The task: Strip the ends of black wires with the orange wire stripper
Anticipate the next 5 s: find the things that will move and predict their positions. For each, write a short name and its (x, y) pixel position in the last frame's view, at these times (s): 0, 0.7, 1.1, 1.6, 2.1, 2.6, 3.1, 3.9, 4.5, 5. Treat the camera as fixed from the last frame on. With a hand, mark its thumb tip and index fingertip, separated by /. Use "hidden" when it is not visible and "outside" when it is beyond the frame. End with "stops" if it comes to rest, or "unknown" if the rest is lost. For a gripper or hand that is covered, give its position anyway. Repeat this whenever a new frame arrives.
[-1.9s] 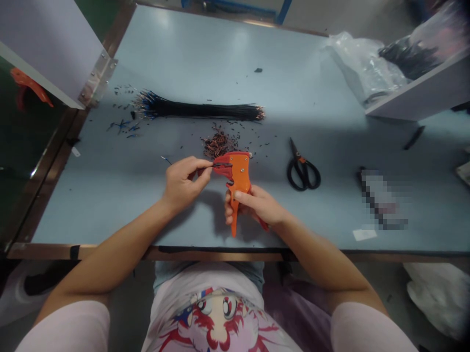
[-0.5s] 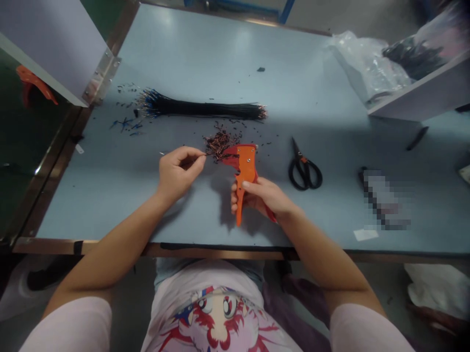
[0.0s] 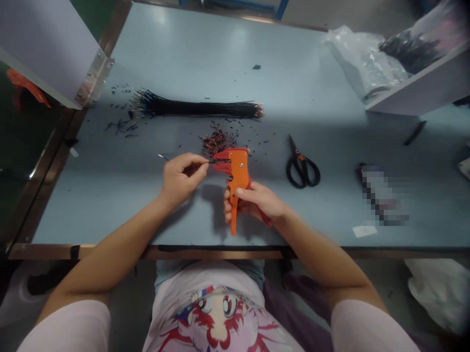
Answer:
orange wire stripper: (239, 174) (236, 177) (238, 174) (238, 172) (250, 161) (252, 165) (252, 166) (268, 157) (252, 165) (255, 163)
thin black wire: (192, 167) (193, 170) (194, 171) (193, 169) (181, 156) (203, 181) (210, 187) (178, 165) (211, 180) (186, 152)
left hand: (206, 165)/(208, 166) (206, 167)/(208, 168) (206, 167)/(208, 168) (207, 166)/(209, 166) (194, 154)/(196, 154) (217, 177)/(221, 175) (224, 187)/(229, 182) (188, 167)/(192, 169) (221, 185)/(221, 182) (192, 153)/(198, 149)
right hand: (235, 191)/(226, 196) (226, 192)/(228, 203) (231, 184)/(235, 199) (232, 178)/(231, 193) (246, 167)/(239, 175) (235, 184)/(236, 174) (233, 183)/(237, 176) (243, 173)/(250, 165) (231, 181)/(238, 173) (239, 176)/(242, 171)

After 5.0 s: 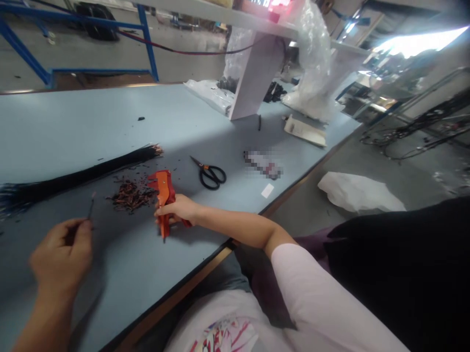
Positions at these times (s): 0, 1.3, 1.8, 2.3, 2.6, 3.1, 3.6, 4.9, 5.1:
orange wire stripper: (165, 195) (148, 216) (147, 217) (148, 217) (149, 217) (149, 217) (149, 214) (159, 200) (159, 201)
thin black wire: (85, 224) (97, 239) (121, 240) (125, 242) (126, 242) (125, 243) (125, 239) (131, 235) (136, 237)
left hand: (94, 221)/(101, 213) (112, 223)/(114, 224) (140, 228)/(144, 224) (144, 229)/(147, 226) (144, 230)/(148, 226) (144, 230)/(147, 225) (143, 224)/(146, 224) (139, 225)/(143, 223) (146, 227)/(151, 222)
right hand: (155, 213)/(160, 206) (150, 236)/(146, 240) (150, 239)/(144, 244) (150, 234)/(152, 244) (148, 233)/(155, 243) (146, 231)/(158, 243) (143, 224)/(156, 236) (148, 222)/(151, 211) (148, 223)/(152, 213)

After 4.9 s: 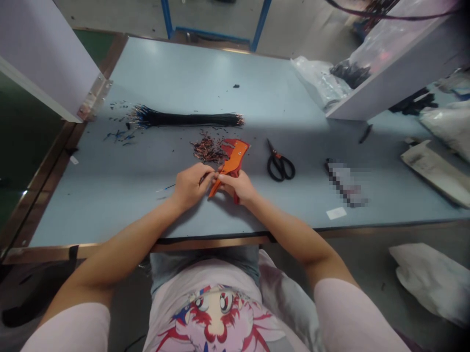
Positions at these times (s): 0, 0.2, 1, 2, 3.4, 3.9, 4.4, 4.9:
orange wire stripper: (234, 162) (234, 163) (233, 163) (227, 170) (227, 171) (227, 171) (226, 172) (244, 154)
thin black wire: (203, 179) (205, 182) (182, 164) (187, 170) (187, 171) (187, 172) (188, 173) (176, 161)
left hand: (212, 174)/(213, 174) (215, 179)/(218, 177) (193, 159)/(196, 157) (198, 164)/(201, 163) (199, 165)/(202, 164) (199, 165)/(202, 164) (199, 166)/(202, 167) (189, 158)/(192, 158)
right hand: (219, 175)/(222, 168) (219, 176)/(222, 170) (226, 175)/(224, 175) (219, 186)/(217, 190) (219, 186)/(217, 191) (219, 184)/(218, 193) (218, 183)/(223, 197) (235, 159)/(233, 172)

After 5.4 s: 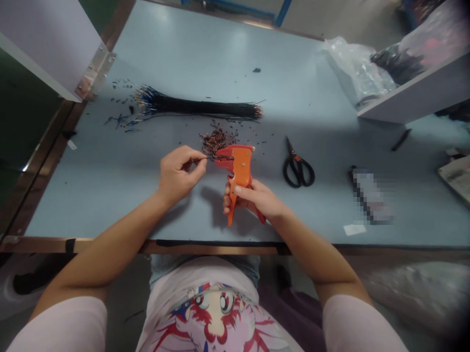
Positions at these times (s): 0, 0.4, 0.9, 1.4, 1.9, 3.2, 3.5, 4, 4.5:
thin black wire: (191, 164) (195, 169) (195, 171) (195, 167) (180, 152) (195, 167) stops
left hand: (204, 160)/(206, 163) (209, 164)/(212, 164) (208, 165)/(211, 166) (209, 163)/(212, 164) (193, 148)/(195, 148) (209, 162)/(212, 164) (208, 164)/(212, 166) stops
right hand: (233, 189)/(228, 193) (231, 193)/(226, 197) (229, 190)/(231, 204) (231, 180)/(234, 195) (240, 172)/(236, 178) (232, 191)/(225, 196) (230, 190)/(226, 198) (230, 191)/(228, 200) (228, 189)/(231, 203)

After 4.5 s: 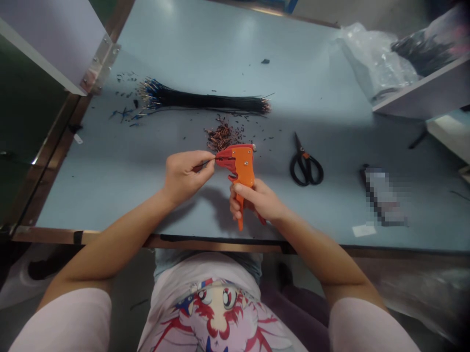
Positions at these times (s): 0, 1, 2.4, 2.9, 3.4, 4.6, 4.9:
orange wire stripper: (245, 171) (261, 158) (246, 168) (247, 171) (248, 172) (254, 162) (262, 154)
thin black wire: (200, 166) (189, 158) (200, 159) (214, 171) (216, 176) (211, 170) (194, 156)
left hand: (212, 162)/(216, 163) (202, 151)/(206, 153) (217, 158)/(216, 156) (235, 174)/(231, 174) (237, 179)/(234, 176) (229, 168)/(228, 169) (206, 155)/(211, 152)
right hand: (233, 186)/(236, 200) (258, 155)/(253, 171) (240, 184)/(232, 183) (246, 190)/(235, 190) (246, 188)/(237, 197) (249, 161)/(246, 179) (257, 154)/(248, 165)

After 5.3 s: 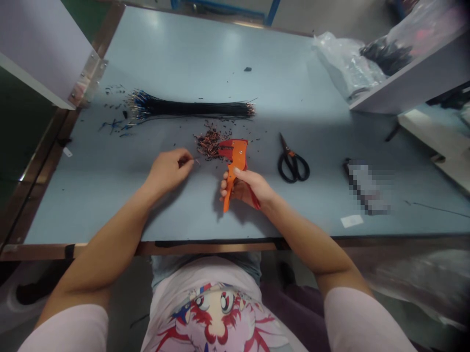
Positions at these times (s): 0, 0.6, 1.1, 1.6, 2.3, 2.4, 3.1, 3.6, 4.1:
orange wire stripper: (238, 163) (238, 154) (237, 164) (232, 169) (233, 173) (233, 173) (234, 174) (233, 174) (234, 170)
thin black wire: (181, 162) (182, 159) (185, 164) (186, 166) (188, 171) (188, 171) (188, 175) (188, 175) (188, 171)
left hand: (195, 162)/(195, 162) (193, 156)/(197, 154) (197, 160)/(201, 159) (198, 159)/(201, 159) (202, 163)/(204, 163) (202, 164)/(204, 165) (201, 166)/(205, 169) (201, 166)/(205, 169) (200, 164)/(204, 165)
right hand: (233, 168)/(227, 176) (231, 168)/(224, 165) (226, 182)/(223, 177) (222, 190)/(220, 187) (224, 189)/(221, 195) (224, 189)/(222, 196) (223, 190)/(228, 203) (223, 190)/(229, 205) (226, 180)/(234, 197)

